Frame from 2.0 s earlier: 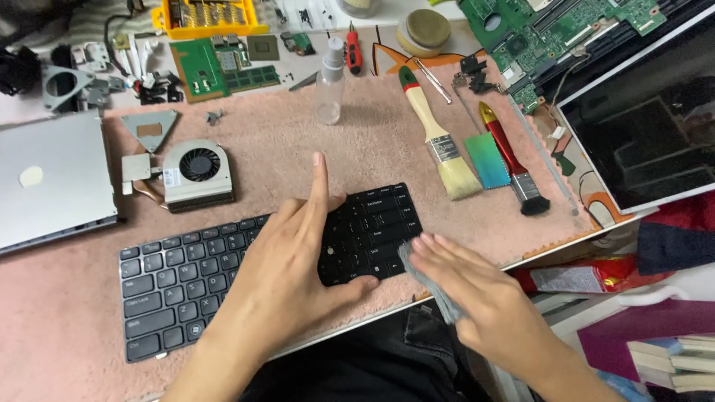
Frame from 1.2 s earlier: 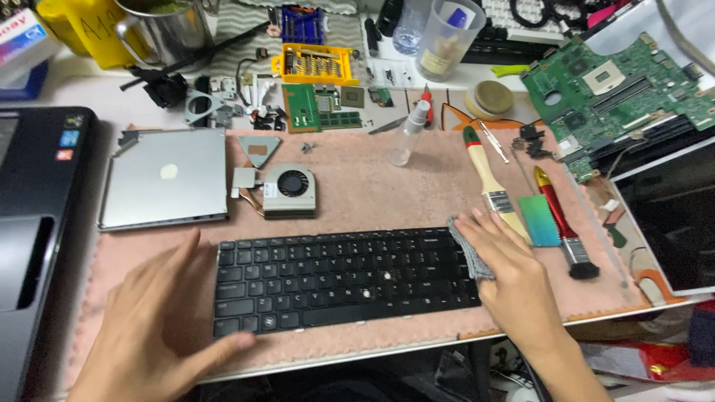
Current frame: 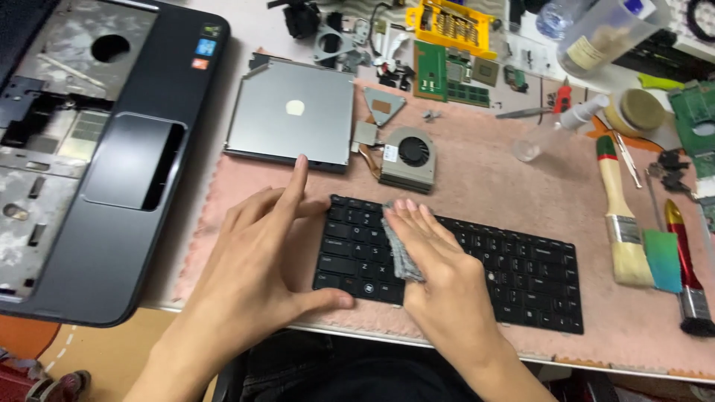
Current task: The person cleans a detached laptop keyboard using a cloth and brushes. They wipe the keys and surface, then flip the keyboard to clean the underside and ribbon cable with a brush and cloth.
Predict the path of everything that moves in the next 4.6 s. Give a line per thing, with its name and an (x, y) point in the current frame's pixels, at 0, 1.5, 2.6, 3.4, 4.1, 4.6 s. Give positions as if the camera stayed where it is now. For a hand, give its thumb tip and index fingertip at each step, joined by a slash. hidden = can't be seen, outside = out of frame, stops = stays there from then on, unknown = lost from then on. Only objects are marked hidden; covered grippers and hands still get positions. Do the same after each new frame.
grey cleaning cloth: (402, 248) (576, 295) (427, 290) (510, 282) (365, 300) (565, 314)
left hand: (353, 315)/(302, 156) (349, 310)/(317, 160) (356, 312)/(335, 164) (358, 301)/(324, 156) (350, 310)/(323, 167) (340, 309)/(315, 160)
right hand: (435, 277)/(391, 210) (588, 340)/(578, 263) (449, 308)/(412, 258) (515, 308)/(506, 249) (398, 312)/(335, 275) (603, 370)/(548, 289)

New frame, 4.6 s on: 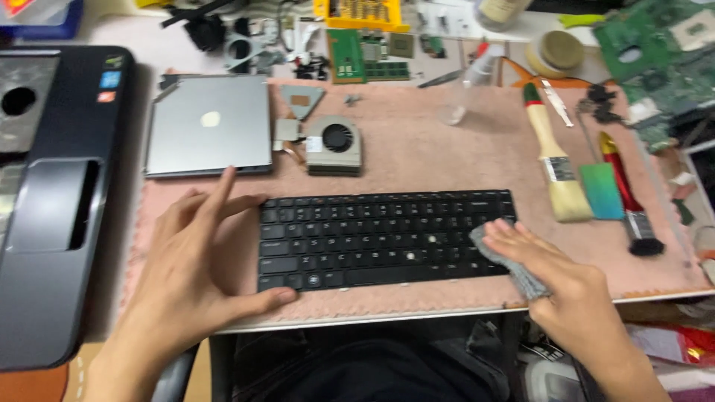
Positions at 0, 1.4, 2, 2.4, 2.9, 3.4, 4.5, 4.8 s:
grey cleaning cloth: (509, 261) (488, 291) (447, 272) (280, 304) (491, 292) (502, 246) (292, 335) (289, 220)
left hand: (288, 304)/(229, 166) (288, 309)/(235, 174) (292, 325)/(280, 222) (283, 348)/(276, 218) (281, 293)/(272, 209) (274, 298)/(251, 185) (246, 355)/(217, 196) (255, 316)/(213, 188)
right hand: (555, 306)/(487, 242) (525, 317)/(461, 273) (469, 294)/(428, 249) (301, 307)/(244, 286) (535, 329)/(457, 270) (490, 255)/(473, 218) (351, 340)/(246, 333) (331, 239)/(258, 195)

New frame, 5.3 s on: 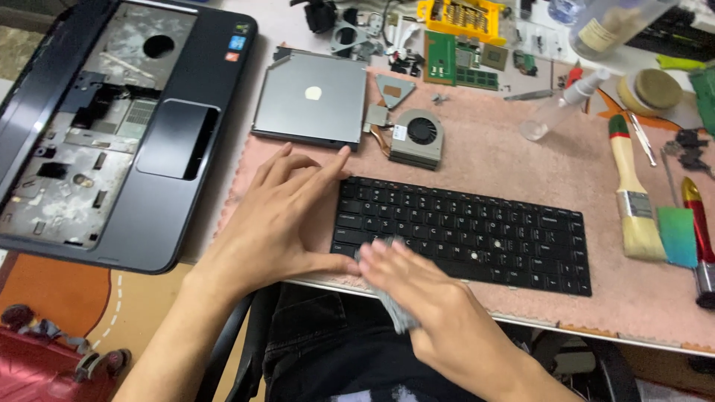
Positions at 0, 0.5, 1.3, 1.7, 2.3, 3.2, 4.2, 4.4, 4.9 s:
grey cleaning cloth: (391, 297) (438, 204) (490, 232) (443, 254) (508, 226) (581, 245) (565, 245) (531, 261) (606, 330)
left hand: (360, 280)/(348, 150) (395, 283)/(386, 152) (415, 298)/(412, 150) (424, 284)/(416, 144) (454, 291)/(456, 150) (479, 312)/(481, 159) (512, 307)/(517, 166) (497, 300)/(513, 170) (505, 325)/(523, 193)
right hand: (435, 321)/(360, 265) (465, 229)/(420, 167) (521, 264)/(468, 198) (468, 291)/(426, 225) (528, 255)/(496, 187) (599, 280)/(560, 205) (575, 267)/(551, 203) (556, 297)/(517, 222) (608, 334)/(577, 298)

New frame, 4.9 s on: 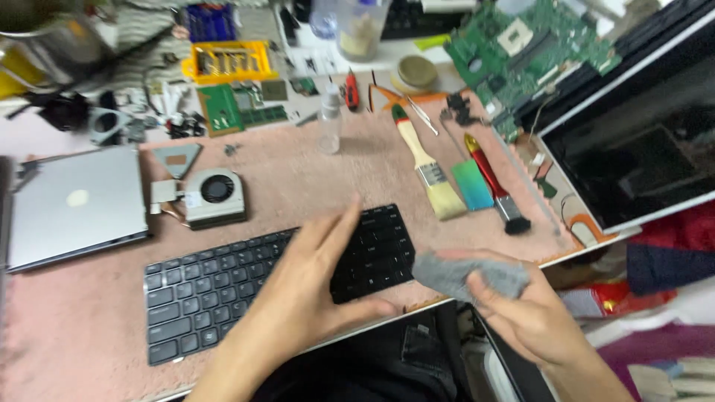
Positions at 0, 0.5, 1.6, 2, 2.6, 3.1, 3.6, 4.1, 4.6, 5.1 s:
grey cleaning cloth: (469, 275) (361, 240) (116, 310) (162, 296) (283, 240) (385, 222) (201, 290) (218, 303) (359, 254) (319, 267)
left hand: (394, 313)/(358, 196) (349, 250)/(337, 245) (192, 375)/(95, 278) (184, 372)/(104, 265) (189, 361)/(124, 256) (181, 364)/(113, 256) (198, 376)/(125, 245) (198, 369)/(135, 239) (190, 369)/(134, 236) (198, 383)/(131, 231)
right hand: (469, 279)/(443, 258) (398, 263)/(348, 237) (126, 314)/(111, 311) (172, 297)/(155, 294) (294, 247)/(282, 246) (403, 219)/(380, 221) (219, 282)/(195, 291) (222, 310)/(207, 310) (373, 256)/(353, 265) (352, 258)/(308, 265)

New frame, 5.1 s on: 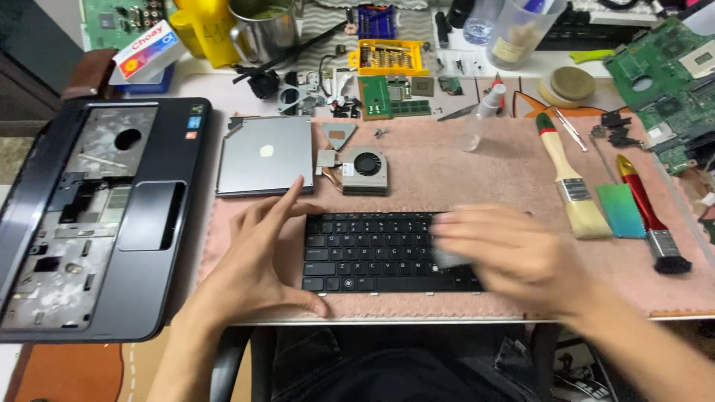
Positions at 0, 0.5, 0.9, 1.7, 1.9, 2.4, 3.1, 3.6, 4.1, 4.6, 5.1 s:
grey cleaning cloth: (449, 248) (316, 278) (433, 281) (607, 253) (556, 250) (386, 205) (339, 224) (335, 298) (347, 249) (352, 301) (383, 305)
left hand: (324, 320)/(297, 178) (327, 325)/(293, 181) (318, 325)/(296, 183) (291, 247)/(294, 229) (284, 246)/(277, 248) (296, 310)/(272, 258) (305, 316)/(261, 207) (312, 335)/(267, 200) (321, 334)/(284, 193) (324, 330)/(290, 192) (327, 326)/(296, 195)
right hand: (483, 248)/(441, 242) (320, 302)/(305, 286) (436, 288)/(417, 275) (597, 263)/(567, 233) (537, 264)/(532, 227) (344, 229)/(339, 201) (308, 228)/(292, 225) (306, 294)/(292, 293) (341, 231)/(324, 242) (346, 307)/(355, 306) (388, 296)/(379, 295)

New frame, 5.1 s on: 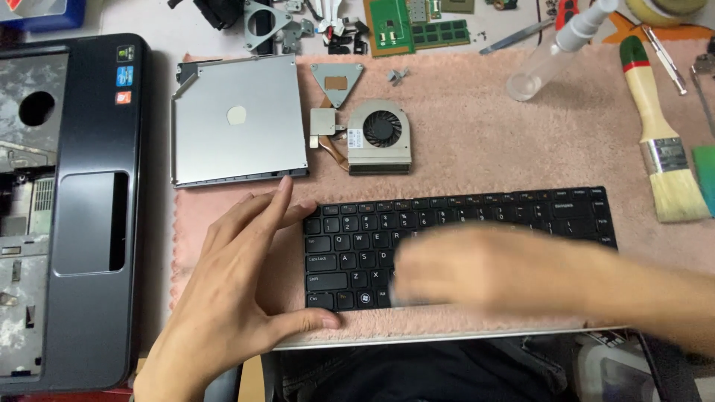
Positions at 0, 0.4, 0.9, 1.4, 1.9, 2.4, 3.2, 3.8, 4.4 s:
grey cleaning cloth: (400, 290) (440, 304) (487, 255) (547, 205) (595, 170) (577, 157) (547, 122) stops
wooden paintbrush with cream bristles: (659, 136) (659, 136) (659, 136) (659, 136) (659, 136) (659, 136) (659, 136) (659, 136) (699, 102)
left hand: (339, 335)/(285, 178) (335, 330)/(286, 181) (318, 328)/(281, 184) (301, 324)/(265, 181) (260, 280)/(245, 169) (284, 263)/(314, 223) (326, 229)/(339, 250) (301, 231)/(294, 203) (285, 262)/(282, 257)
right hand: (412, 300)/(400, 296) (447, 319)/(443, 310) (497, 238)/(468, 257) (520, 210)/(517, 196) (546, 167)/(556, 163) (532, 155)/(535, 133) (653, 169)/(661, 136) (669, 141)/(686, 133) (674, 93)/(689, 90)

